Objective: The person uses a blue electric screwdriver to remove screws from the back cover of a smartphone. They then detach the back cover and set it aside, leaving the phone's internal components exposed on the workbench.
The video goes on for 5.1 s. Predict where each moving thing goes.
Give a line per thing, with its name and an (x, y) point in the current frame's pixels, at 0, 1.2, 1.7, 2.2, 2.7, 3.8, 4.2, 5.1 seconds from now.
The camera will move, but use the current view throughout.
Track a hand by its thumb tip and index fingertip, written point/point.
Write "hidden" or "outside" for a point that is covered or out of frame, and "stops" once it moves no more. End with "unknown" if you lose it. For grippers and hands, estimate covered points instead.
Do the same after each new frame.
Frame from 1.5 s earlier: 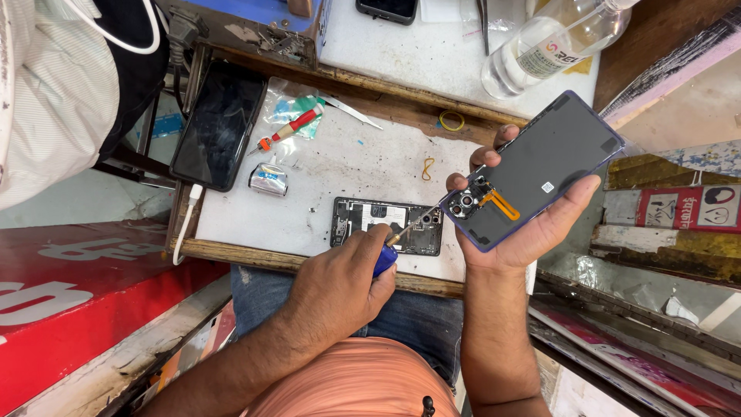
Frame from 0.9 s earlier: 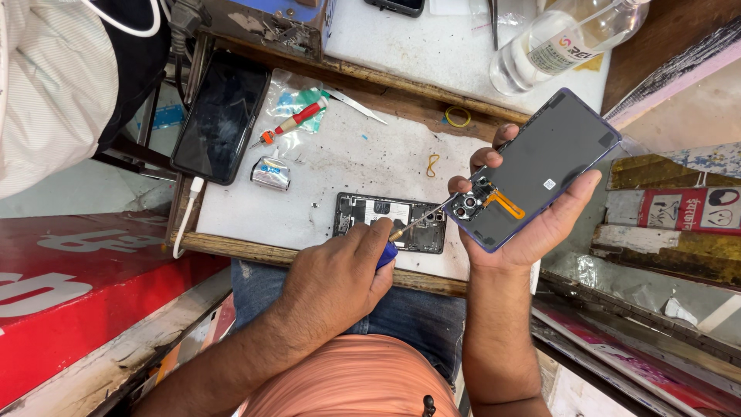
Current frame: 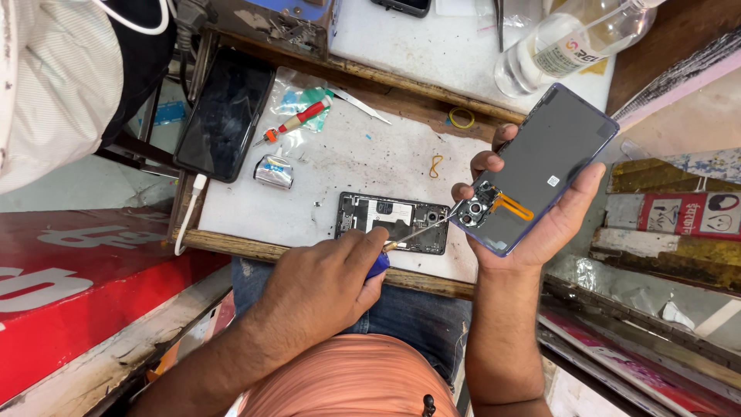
blue electric screwdriver: (380, 259) (370, 260) (377, 259) (392, 250) (401, 256) (396, 251) (394, 249) (385, 238)
phone back cover with orange flex cable: (534, 169) (527, 172) (530, 175) (529, 183) (531, 190) (511, 191) (506, 190) (485, 194)
left hand: (381, 283)/(376, 231) (375, 283)/(369, 231) (377, 282)/(372, 232) (395, 265)/(387, 219) (407, 272)/(394, 225) (401, 266)/(387, 221) (397, 264)/(384, 219) (390, 253)/(378, 204)
right hand: (606, 168)/(539, 140) (594, 164)/(530, 141) (600, 176)/(527, 147) (601, 203)/(527, 158) (597, 216)/(536, 158) (580, 209)/(517, 155) (577, 206)/(509, 154) (550, 197)/(463, 167)

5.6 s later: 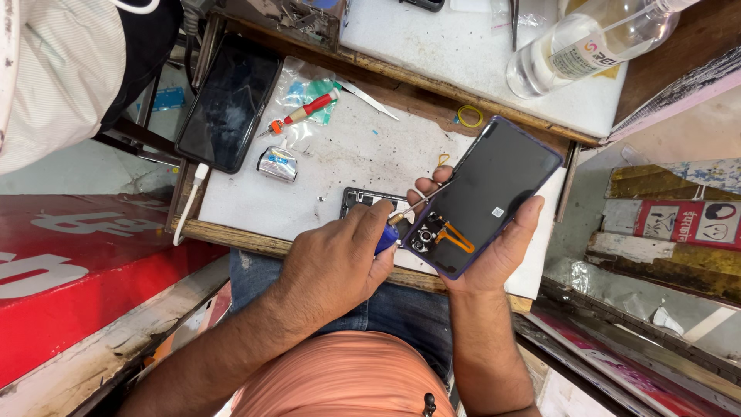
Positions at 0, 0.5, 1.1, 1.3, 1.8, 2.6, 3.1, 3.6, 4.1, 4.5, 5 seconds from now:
blue electric screwdriver: (388, 235) (388, 236) (389, 232) (389, 229) (387, 232) (387, 227) (386, 225) (383, 221) (382, 218) stops
phone back cover with orange flex cable: (483, 197) (485, 196) (480, 198) (475, 201) (477, 200) (471, 201) stops
left hand: (393, 253)/(382, 202) (393, 251)/(380, 205) (391, 248)/(380, 199) (394, 247)/(381, 197) (393, 247)/(380, 199) (394, 244)/(379, 195) (391, 241)/(376, 192) (389, 236)/(374, 189) (388, 232)/(373, 185) stops
right hand: (547, 202)/(464, 164) (551, 205)/(470, 162) (543, 208)/(464, 163) (535, 208)/(461, 161) (538, 209)/(465, 159) (528, 210)/(460, 156) (530, 209)/(459, 156) (529, 206)/(452, 156) stops

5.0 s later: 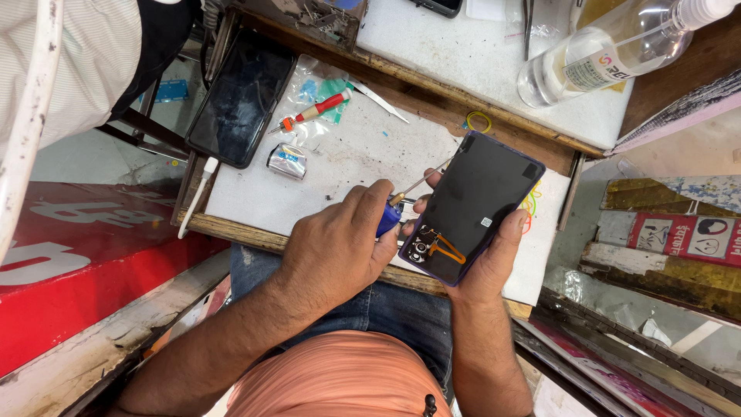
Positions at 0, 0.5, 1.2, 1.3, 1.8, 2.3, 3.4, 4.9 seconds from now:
blue electric screwdriver: (389, 214) (391, 208) (391, 229) (389, 230) (388, 225) (400, 207) (366, 223) (356, 206)
phone back cover with orange flex cable: (472, 207) (470, 209) (481, 211) (483, 212) (478, 214) (467, 215) (473, 229) (471, 243)
left hand: (394, 230)/(382, 185) (396, 225)/(385, 175) (394, 246)/(386, 191) (396, 247)/(385, 193) (391, 240)/(382, 192) (426, 238)/(406, 176) (377, 247)/(372, 198) (364, 225)/(358, 172)
right hand: (531, 215)/(462, 163) (533, 219)/(463, 163) (545, 214)/(474, 167) (545, 216)/(475, 167) (540, 218)/(470, 168) (526, 215)/(466, 164) (523, 215)/(458, 180) (514, 228)/(449, 197)

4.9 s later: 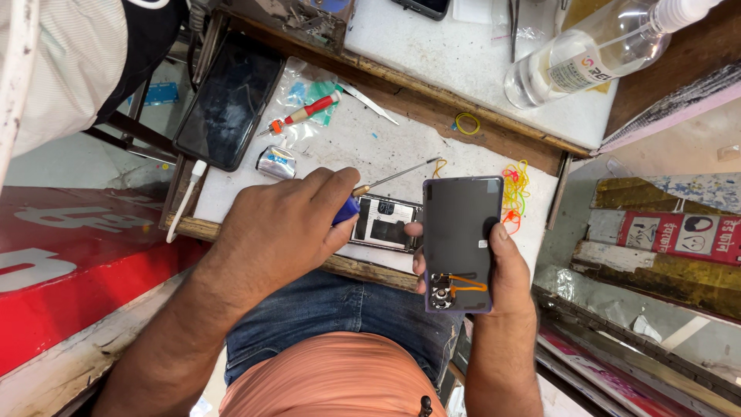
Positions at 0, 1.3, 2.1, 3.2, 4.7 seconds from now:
blue electric screwdriver: (346, 207) (361, 217) (350, 206) (349, 214) (359, 280)
phone back cover with orange flex cable: (461, 243) (455, 243) (450, 254) (462, 247) (411, 157)
left hand: (355, 227)/(348, 174) (364, 242)/(360, 186) (358, 227)/(349, 173) (357, 235)/(350, 181) (363, 304)/(368, 260)
right hand: (503, 227)/(439, 198) (496, 224)/(434, 201) (495, 231)/(430, 210) (503, 234)/(438, 207) (447, 260)/(443, 254)

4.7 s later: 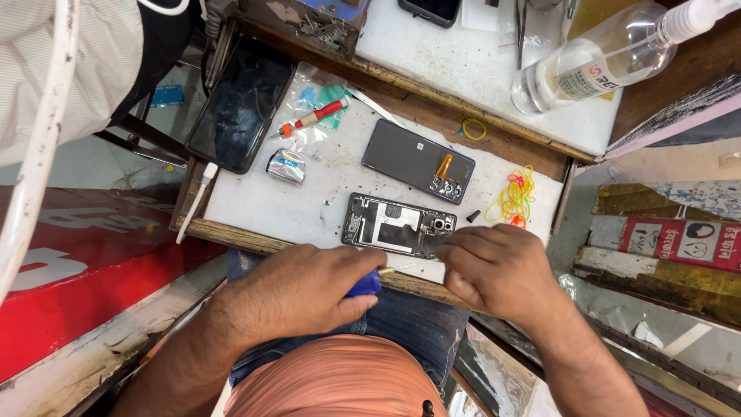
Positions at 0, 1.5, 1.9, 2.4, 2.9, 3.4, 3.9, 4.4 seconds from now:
blue electric screwdriver: (366, 283) (347, 186) (377, 194) (398, 225) (401, 226) (401, 227) (395, 221) (388, 209)
phone back cover with orange flex cable: (418, 161) (409, 163) (432, 141) (433, 170) (438, 170) (437, 170) (429, 166) (417, 157)
left hand: (370, 307)/(374, 263) (367, 199)/(348, 168) (394, 213)/(392, 164) (421, 252)/(414, 185) (429, 251)/(421, 181) (428, 254)/(421, 181) (422, 248)/(418, 178) (412, 235)/(409, 170)
right hand: (453, 264)/(449, 258) (398, 168)/(416, 134) (449, 117)/(457, 113) (468, 145)/(461, 134) (470, 153)/(463, 136) (466, 163)/(456, 149) (452, 173)/(439, 162) (447, 188)/(438, 161)

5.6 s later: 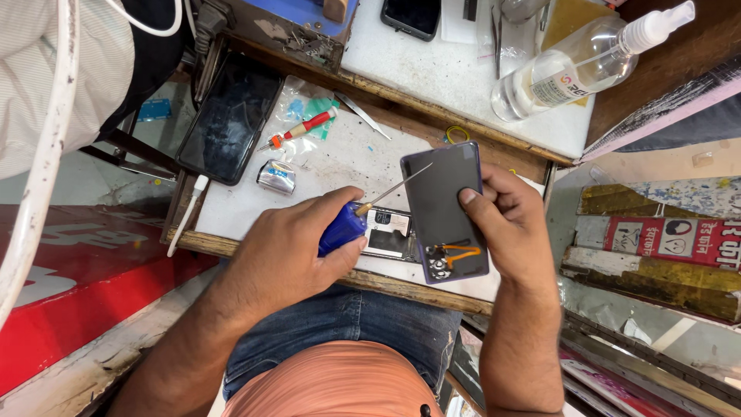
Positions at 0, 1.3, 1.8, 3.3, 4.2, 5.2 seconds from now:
phone back cover with orange flex cable: (446, 213) (460, 230) (461, 236) (462, 250) (465, 247) (472, 242)
right hand: (466, 194)/(459, 172) (479, 211)/(469, 186) (477, 215)/(464, 194) (473, 232)/(460, 211) (484, 227)/(471, 202) (491, 222)/(480, 195)

